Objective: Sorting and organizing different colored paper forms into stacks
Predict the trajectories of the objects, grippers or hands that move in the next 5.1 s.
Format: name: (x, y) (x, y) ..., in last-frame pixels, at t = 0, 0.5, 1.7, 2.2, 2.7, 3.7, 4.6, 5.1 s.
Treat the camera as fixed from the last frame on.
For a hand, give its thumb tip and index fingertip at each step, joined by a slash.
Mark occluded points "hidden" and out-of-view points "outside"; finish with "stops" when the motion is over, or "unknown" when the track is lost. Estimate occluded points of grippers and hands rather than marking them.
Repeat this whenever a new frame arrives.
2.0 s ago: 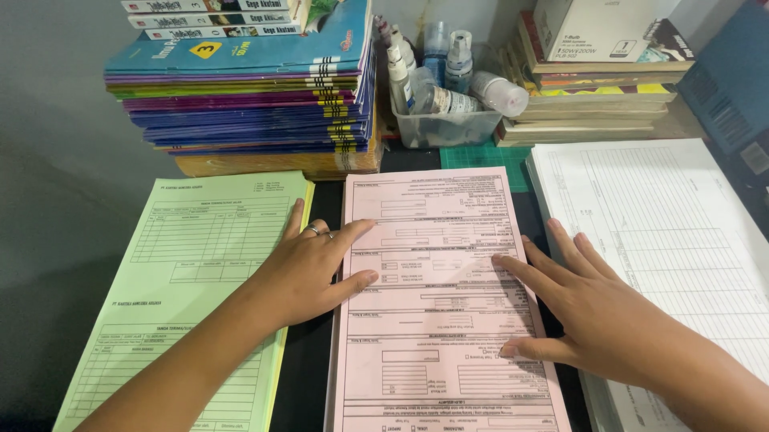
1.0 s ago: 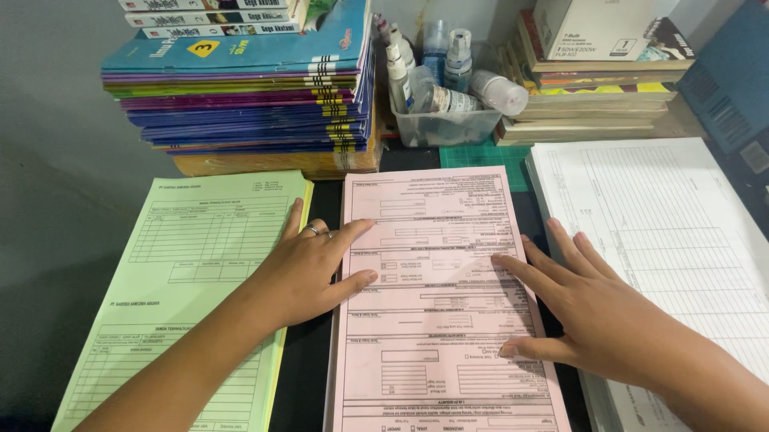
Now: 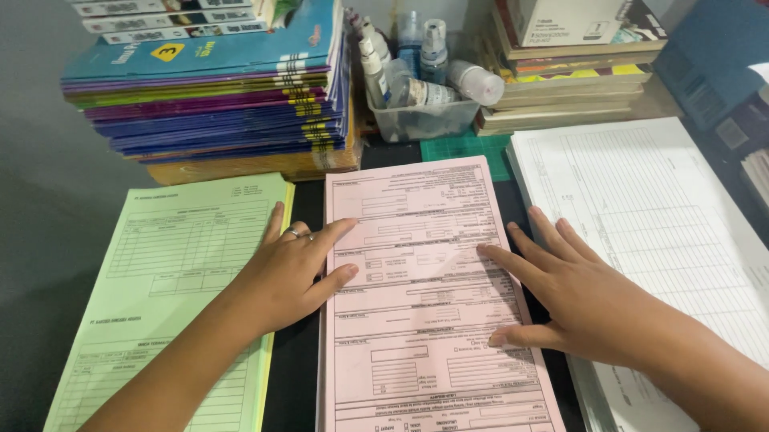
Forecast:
left hand: (356, 270)/(355, 223) (355, 270)/(356, 217) outside/(343, 366) outside/(280, 348) outside/(7, 311) (35, 237)/(104, 216) outside/(44, 350) outside/(50, 335)
right hand: (495, 341)/(482, 244) (493, 345)/(479, 243) outside/(513, 369) (562, 407)/(537, 323) unknown

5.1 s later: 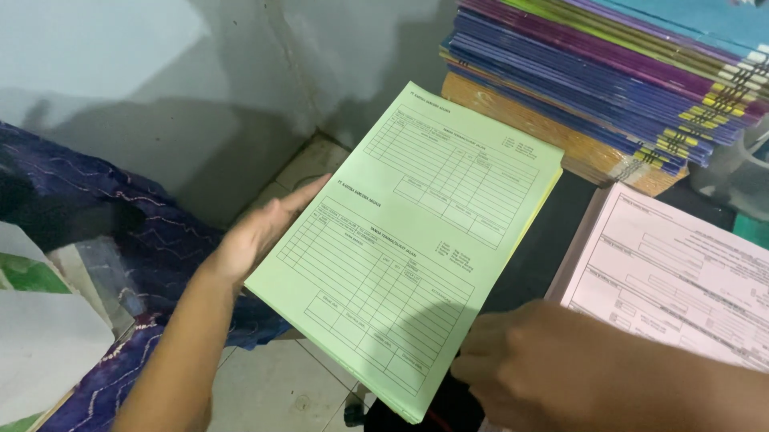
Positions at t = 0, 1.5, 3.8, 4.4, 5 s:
left hand: (279, 200)/(333, 178) (342, 130)/(371, 109) outside outside outside
right hand: (464, 383)/(500, 385) (579, 223)/(586, 219) unknown

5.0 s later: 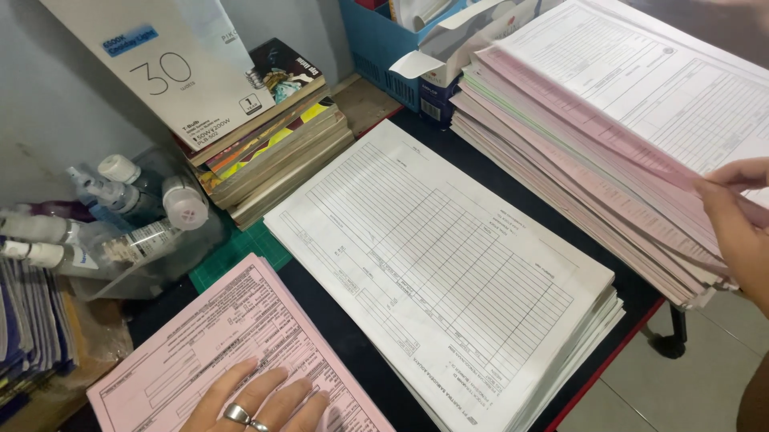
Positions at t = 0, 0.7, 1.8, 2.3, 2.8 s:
white printed form sheet: (649, 91) (639, 94) (384, 298) (309, 325) (401, 264)
left hand: outside/(324, 397) (345, 410)/(337, 380) (338, 295)/(343, 263) (179, 391)/(211, 331) (284, 340)/(303, 317)
right hand: (708, 200)/(707, 187) (669, 191)/(683, 161) outside/(382, 431) (392, 263)/(354, 171) (464, 205)/(449, 187)

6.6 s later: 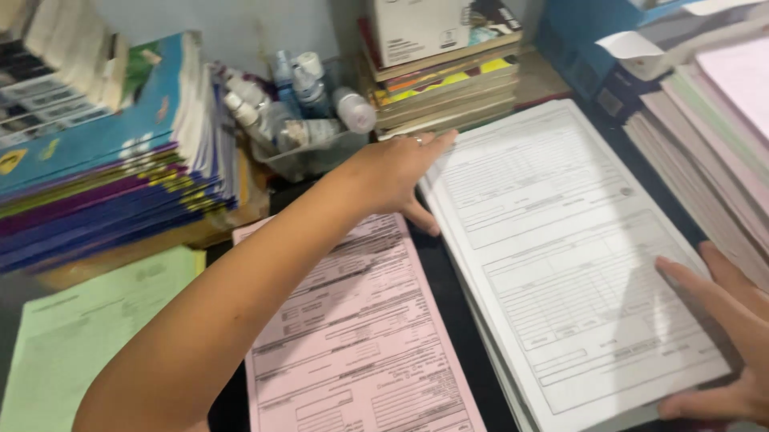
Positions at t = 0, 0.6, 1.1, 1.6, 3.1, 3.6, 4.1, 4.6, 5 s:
white printed form sheet: (562, 246) (576, 251) (579, 252) (577, 254) (503, 240) stops
pale pink form sheet: (743, 86) (743, 86) (743, 86) (743, 86) outside (534, 248) (353, 282) (342, 304) (353, 303)
left hand: (432, 236)/(453, 133) (433, 230)/(448, 126) (435, 229)/(446, 125) (437, 228)/(446, 126) (495, 219)/(489, 149) (475, 236)/(499, 196) (236, 325)/(274, 282) (238, 334)/(192, 254) (235, 333)/(232, 278)
right hand: (663, 415)/(673, 262) (654, 409)/(674, 260) (656, 405)/(675, 264) (658, 403)/(675, 266) outside outside/(463, 385) (407, 274)/(395, 208) (399, 284)/(382, 265) (402, 285)/(385, 268)

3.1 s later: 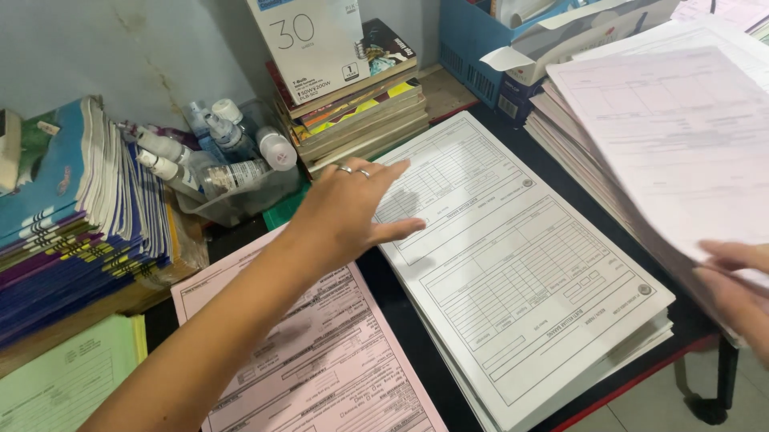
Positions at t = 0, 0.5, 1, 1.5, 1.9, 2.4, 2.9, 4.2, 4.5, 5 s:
pale pink form sheet: (685, 150) (444, 255) (274, 331) (270, 353) (285, 349) (286, 351) (277, 364) (268, 375) stops
left hand: (421, 228)/(405, 164) (398, 248)/(416, 207) (173, 385)/(212, 331) (183, 394)/(119, 321) (181, 394)/(170, 336) (185, 398)/(166, 335) (179, 422)/(156, 334) outside/(171, 345) (170, 425)/(166, 346) (166, 411)/(155, 342)
right hand: (708, 276)/(704, 236) outside/(396, 392) (340, 296)/(321, 235) (343, 307)/(325, 291) (347, 307)/(328, 293) (350, 302)/(325, 298) (340, 321)/(329, 304) (342, 328)/(333, 320) stops

